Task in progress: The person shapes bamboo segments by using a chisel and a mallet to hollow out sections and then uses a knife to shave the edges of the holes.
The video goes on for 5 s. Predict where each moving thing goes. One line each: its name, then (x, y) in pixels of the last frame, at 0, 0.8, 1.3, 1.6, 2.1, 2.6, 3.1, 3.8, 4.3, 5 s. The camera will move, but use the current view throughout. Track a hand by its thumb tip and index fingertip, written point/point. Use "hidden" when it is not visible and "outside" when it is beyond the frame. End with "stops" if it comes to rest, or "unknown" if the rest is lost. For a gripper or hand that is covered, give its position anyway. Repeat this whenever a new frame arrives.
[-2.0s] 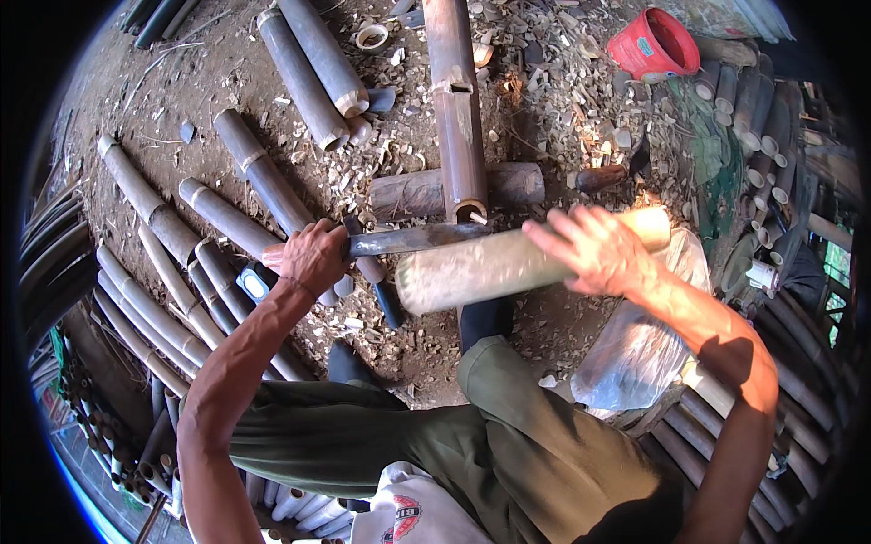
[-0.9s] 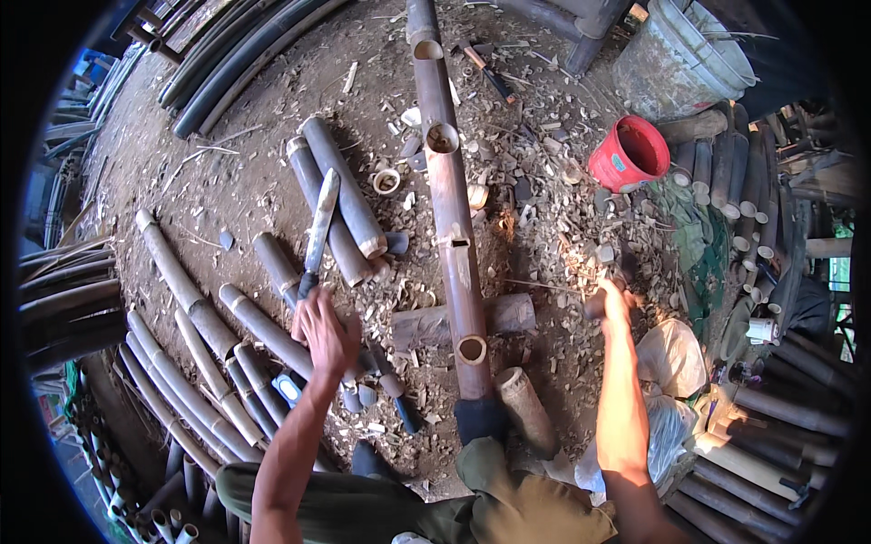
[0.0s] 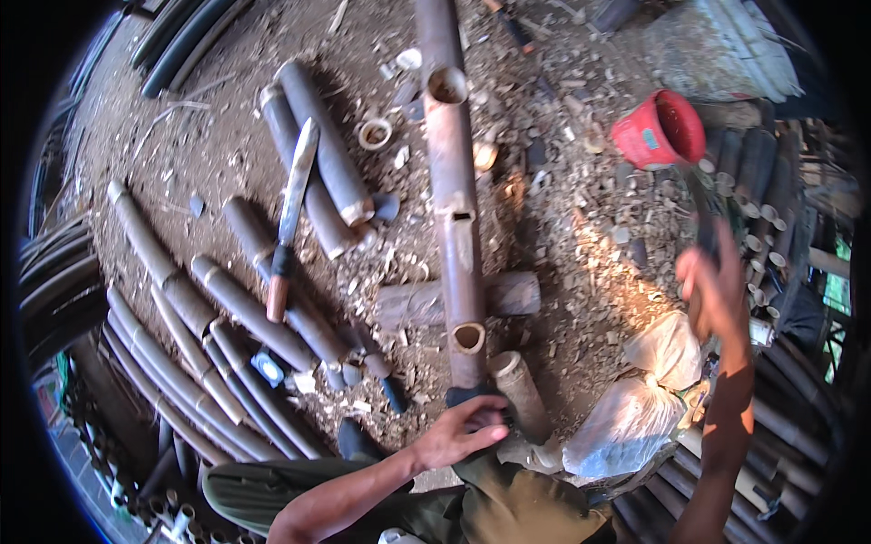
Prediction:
short curved carving knife with dark handle: (706, 245) (476, 369) (458, 339) (485, 282) (450, 386) (461, 390) (473, 394) (468, 388) (434, 368) (495, 389)
left hand: (502, 433)/(503, 405) (489, 376)/(488, 393) (503, 351)/(521, 352) (464, 330)/(492, 347) (445, 440)/(434, 410) (491, 348)/(480, 352) (446, 441)/(436, 417) (443, 442)/(443, 407) (405, 401)/(399, 385) (490, 450)/(447, 428)
right hand: (689, 251)/(689, 218) (480, 414)/(489, 388) (524, 378)/(520, 356) (494, 343)/(501, 335) (445, 384)/(443, 408) (497, 336)/(475, 332) (473, 383)/(459, 394) (468, 384)/(457, 397) (421, 374)/(417, 379) (491, 399)/(478, 381)

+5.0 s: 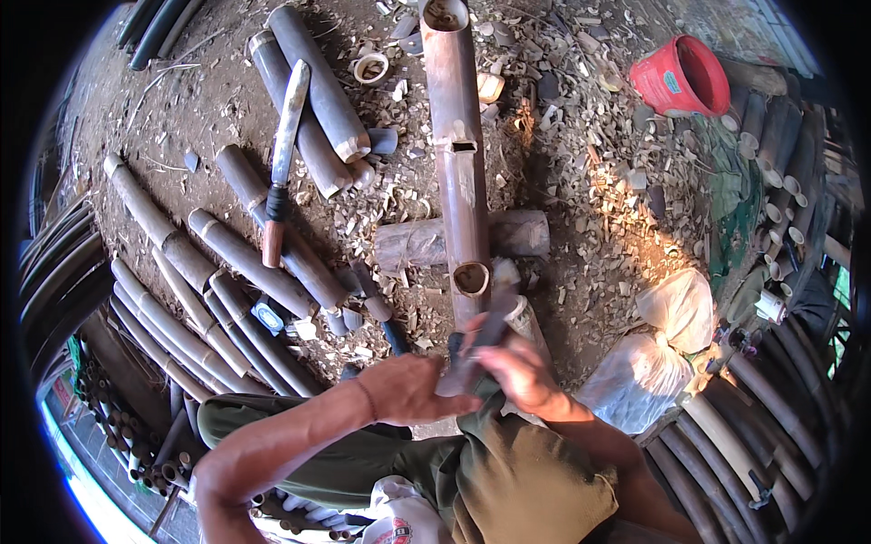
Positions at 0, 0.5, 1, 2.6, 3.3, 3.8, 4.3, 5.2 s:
short curved carving knife with dark handle: (479, 343) (519, 306) (506, 294) (526, 326) (517, 329) (523, 330) (505, 356) (496, 340)
left hand: (482, 406)/(439, 379) (509, 290)/(525, 308) (490, 278)/(509, 287) (504, 302)/(532, 298) (496, 307)/(523, 306) (501, 304)/(529, 302) (502, 321)/(519, 328) (489, 307)/(494, 331)
right hand: (482, 349)/(470, 329) (527, 324)/(516, 293) (511, 305)/(508, 290) (539, 337)/(529, 308) (532, 335)/(518, 323) (530, 341)/(529, 317) (518, 374)/(512, 336) (491, 351)/(495, 326)

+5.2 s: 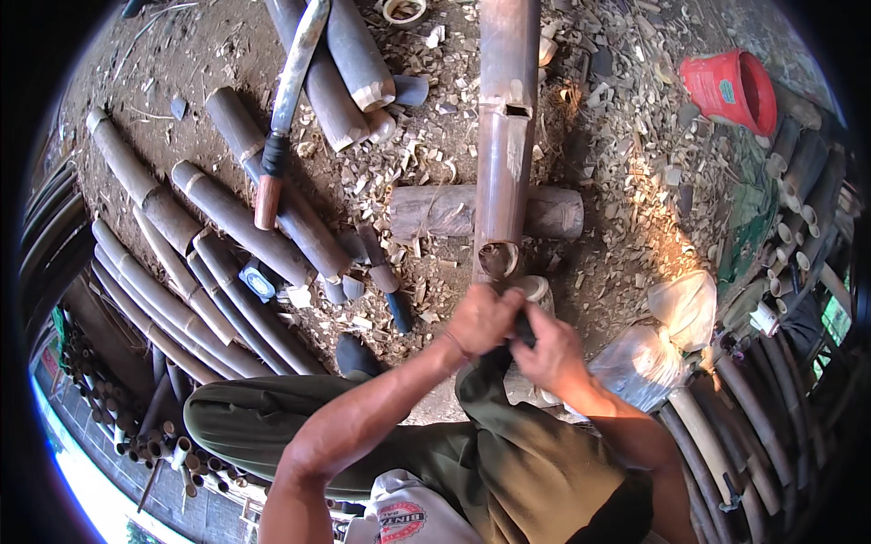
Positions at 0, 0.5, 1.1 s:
short curved carving knife with dark handle: (520, 324) (562, 207) (441, 310)
left hand: (518, 288)/(518, 313) (477, 246)/(519, 272) (427, 352)/(415, 321)
right hand: (513, 334)/(520, 308) (527, 255)/(533, 250) (442, 286)/(434, 308)

